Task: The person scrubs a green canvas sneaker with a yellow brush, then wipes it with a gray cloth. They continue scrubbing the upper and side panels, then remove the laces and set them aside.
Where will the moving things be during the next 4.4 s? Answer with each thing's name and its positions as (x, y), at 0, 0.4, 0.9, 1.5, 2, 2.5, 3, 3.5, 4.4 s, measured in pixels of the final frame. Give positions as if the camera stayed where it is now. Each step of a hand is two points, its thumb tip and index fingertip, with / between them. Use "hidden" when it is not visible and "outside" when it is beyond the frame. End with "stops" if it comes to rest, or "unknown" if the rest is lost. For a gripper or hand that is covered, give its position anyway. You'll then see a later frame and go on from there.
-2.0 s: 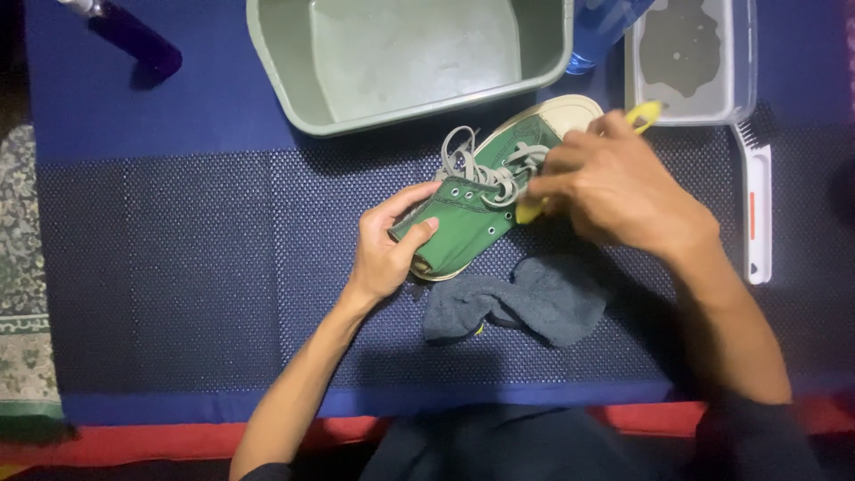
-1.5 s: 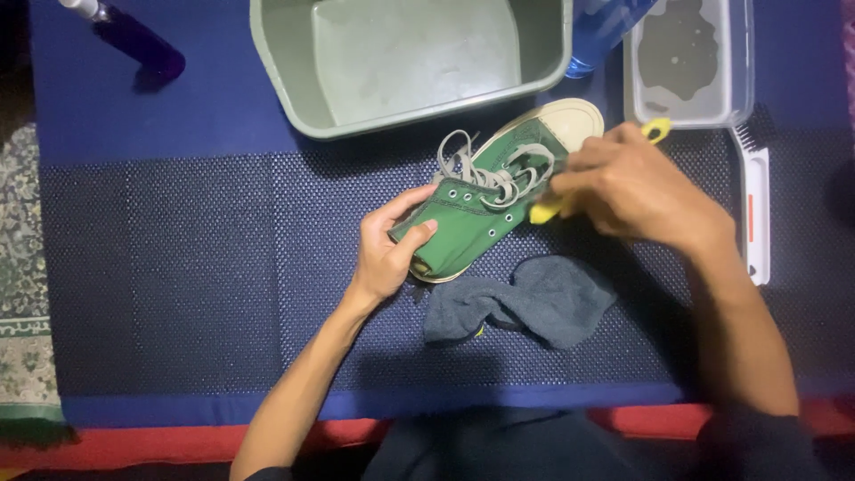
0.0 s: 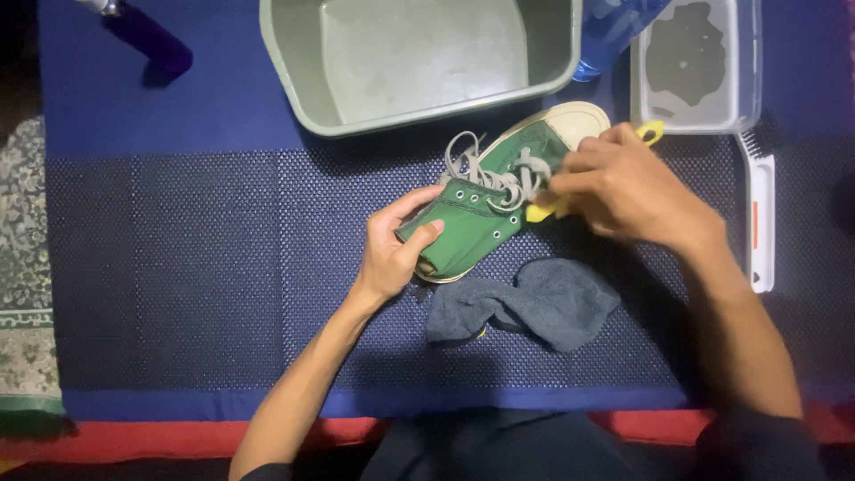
green canvas sneaker: (500, 192) (497, 193) (497, 191) (497, 192) (488, 201) (488, 194) (492, 172) stops
yellow brush: (594, 172) (579, 177) (579, 175) (539, 189) (541, 149) (506, 181) (486, 206) (499, 209) (512, 196)
left hand: (439, 223)/(444, 189) (439, 224)/(442, 188) (438, 222)/(443, 188) (437, 223)/(442, 189) (437, 222)/(442, 187) (437, 229)/(438, 188) (449, 272)/(450, 182) (449, 270)/(458, 181) (449, 266)/(458, 179)
right hand: (561, 209)/(546, 207) (556, 202)/(540, 214) (557, 192)/(539, 205) (506, 212)/(507, 224) (492, 173)/(504, 181) (483, 193)/(479, 214) (461, 222)/(452, 243) (482, 227)/(464, 248) (496, 215)/(478, 229)

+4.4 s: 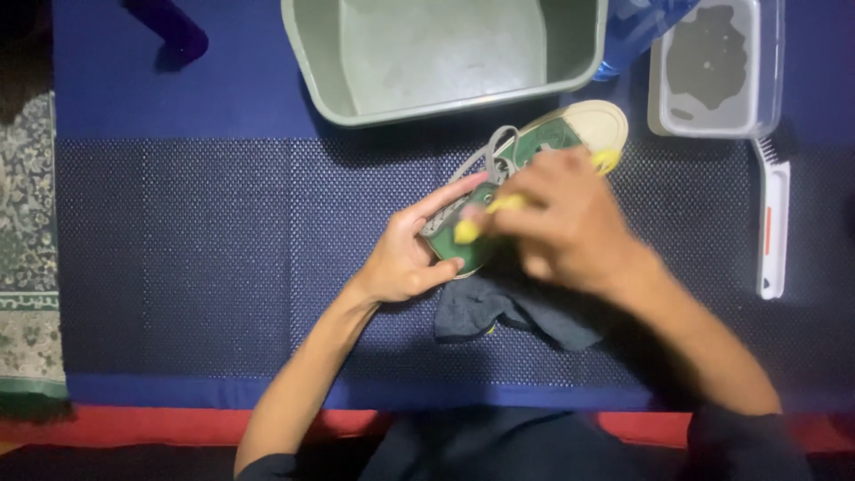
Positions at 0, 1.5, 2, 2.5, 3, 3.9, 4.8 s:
green canvas sneaker: (513, 176) (554, 204) (552, 195) (538, 202) (563, 213) (605, 210) (629, 179)
yellow brush: (534, 196) (845, 76) (672, 254) (617, 273) (637, 299) (667, 314) (709, 293)
left hand: (466, 264)/(480, 176) (533, 270)/(500, 267) (572, 235)/(538, 236) (571, 230)/(527, 248) (626, 237)/(585, 245) (666, 196)/(635, 200) (676, 268)/(628, 239)
right hand: (517, 214)/(498, 228) (790, 55)/(812, 41) (634, 284)/(620, 274) (549, 287)/(577, 317) (554, 307)/(564, 322) (608, 310)/(623, 328) (673, 331)/(662, 295)

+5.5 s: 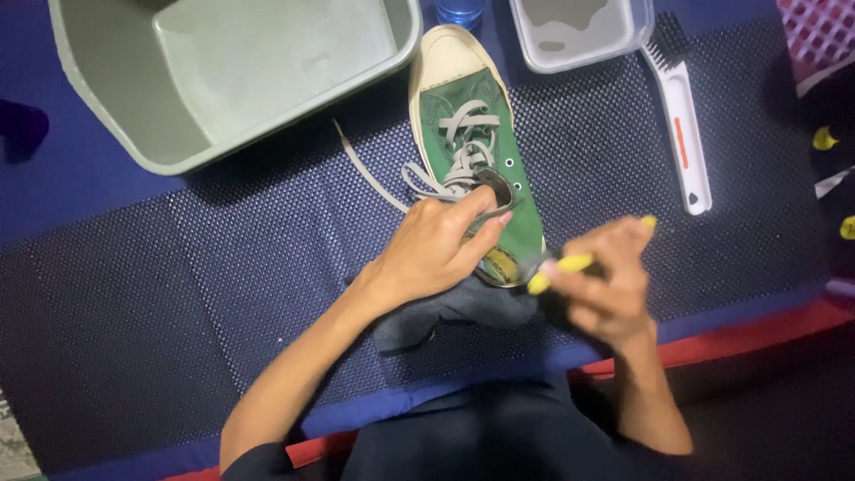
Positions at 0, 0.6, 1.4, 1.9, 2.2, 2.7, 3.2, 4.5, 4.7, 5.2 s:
green canvas sneaker: (476, 158) (476, 158) (480, 158) (477, 151) (472, 150) (470, 149) (470, 151) (463, 157) (458, 159) (468, 162)
yellow brush: (588, 255) (585, 264) (590, 270) (619, 251) (585, 262) (613, 236) (619, 231) (614, 213) (598, 215) (548, 235)
left hand: (501, 216)/(485, 225) (501, 216)/(487, 225) (562, 234)/(530, 218) (584, 220)/(548, 192) (587, 220)/(542, 213) (578, 198)/(538, 208) (554, 178)/(520, 206) (545, 196)/(512, 239) (503, 205)/(481, 233) (471, 232)/(449, 257)
right hand: (562, 299)/(544, 279) (560, 291)/(542, 287) (570, 326)/(535, 298) (588, 260)/(546, 283) (540, 276)/(509, 290) (570, 276)/(550, 247) (576, 248)/(553, 236) (582, 281)/(558, 221) (580, 287)/(539, 225) (533, 276)/(486, 265)

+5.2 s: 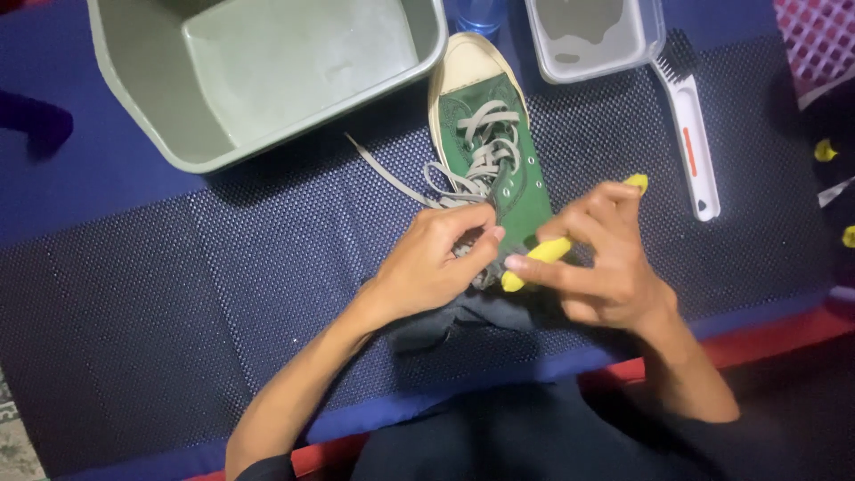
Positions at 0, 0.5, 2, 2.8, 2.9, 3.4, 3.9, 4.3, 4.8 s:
yellow brush: (572, 234) (565, 195) (552, 222) (566, 215) (569, 220) (587, 214) (578, 223) (576, 221) (579, 230)
left hand: (496, 230)/(473, 255) (476, 236)/(448, 257) (481, 240)/(461, 258) (479, 235)/(460, 253) (482, 235)/(462, 251) (501, 269)/(474, 261) (487, 266)/(470, 264) (477, 269)/(460, 265) (465, 272)/(447, 264)
right hand: (557, 273)/(510, 262) (542, 223)/(513, 223) (530, 246)/(503, 263) (552, 237)/(526, 253) (559, 244)/(531, 259) (556, 237)/(543, 234) (551, 247)/(549, 257) (546, 243)/(535, 237) (548, 254)/(543, 269)

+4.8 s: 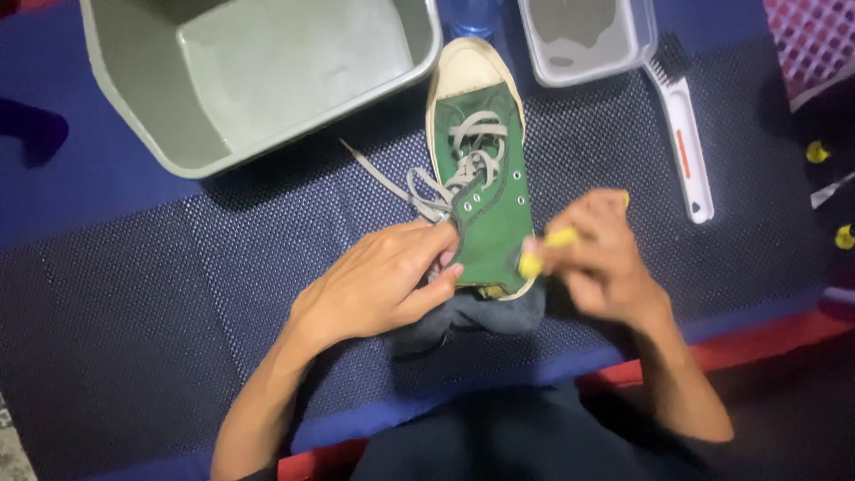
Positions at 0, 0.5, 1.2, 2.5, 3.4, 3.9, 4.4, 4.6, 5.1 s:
green canvas sneaker: (482, 170) (479, 169) (481, 170) (487, 170) (531, 163) (538, 164) (549, 170) stops
yellow brush: (573, 232) (565, 255) (577, 247) (589, 259) (741, 246) (746, 246) (710, 257) (714, 247) (754, 243)
left hand: (460, 275)/(442, 267) (455, 273)/(442, 265) (458, 268)/(441, 264) (481, 276)/(500, 261) (705, 195)/(639, 186) (692, 181)/(637, 179) (709, 166)/(642, 176) (714, 148)/(661, 162) (655, 187)/(702, 152)
right hand: (543, 257)/(538, 272) (540, 280)/(523, 286) (565, 272)/(539, 272) (574, 282)/(539, 280) (755, 252)/(797, 241) (752, 271)/(767, 248) (655, 285)/(653, 232) (671, 266)/(661, 222) (671, 266)/(676, 221)

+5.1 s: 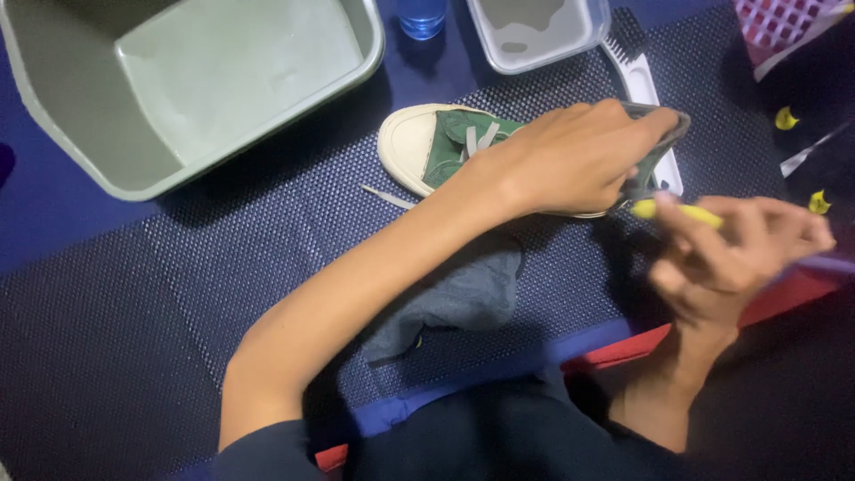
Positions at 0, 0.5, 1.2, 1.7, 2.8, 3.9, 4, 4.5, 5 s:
yellow brush: (724, 220) (696, 223) (681, 224) (707, 216) (714, 200) (765, 171) (721, 181) (690, 183) (757, 177)
left hand: (617, 171)/(662, 132) (605, 165)/(681, 121) (636, 119)/(650, 124) (626, 125)/(649, 125) (649, 133)/(621, 130) (684, 112)/(622, 147) (686, 106)/(621, 139) (687, 106)/(616, 143) (696, 133)/(651, 151)
right hand: (643, 250)/(646, 203) (658, 249)/(642, 204) (646, 247)/(632, 215) (654, 244)/(639, 207) (661, 210)/(631, 183) (674, 217)/(684, 169) (686, 167)/(676, 177) (626, 221)/(629, 180) (666, 242)/(684, 163)

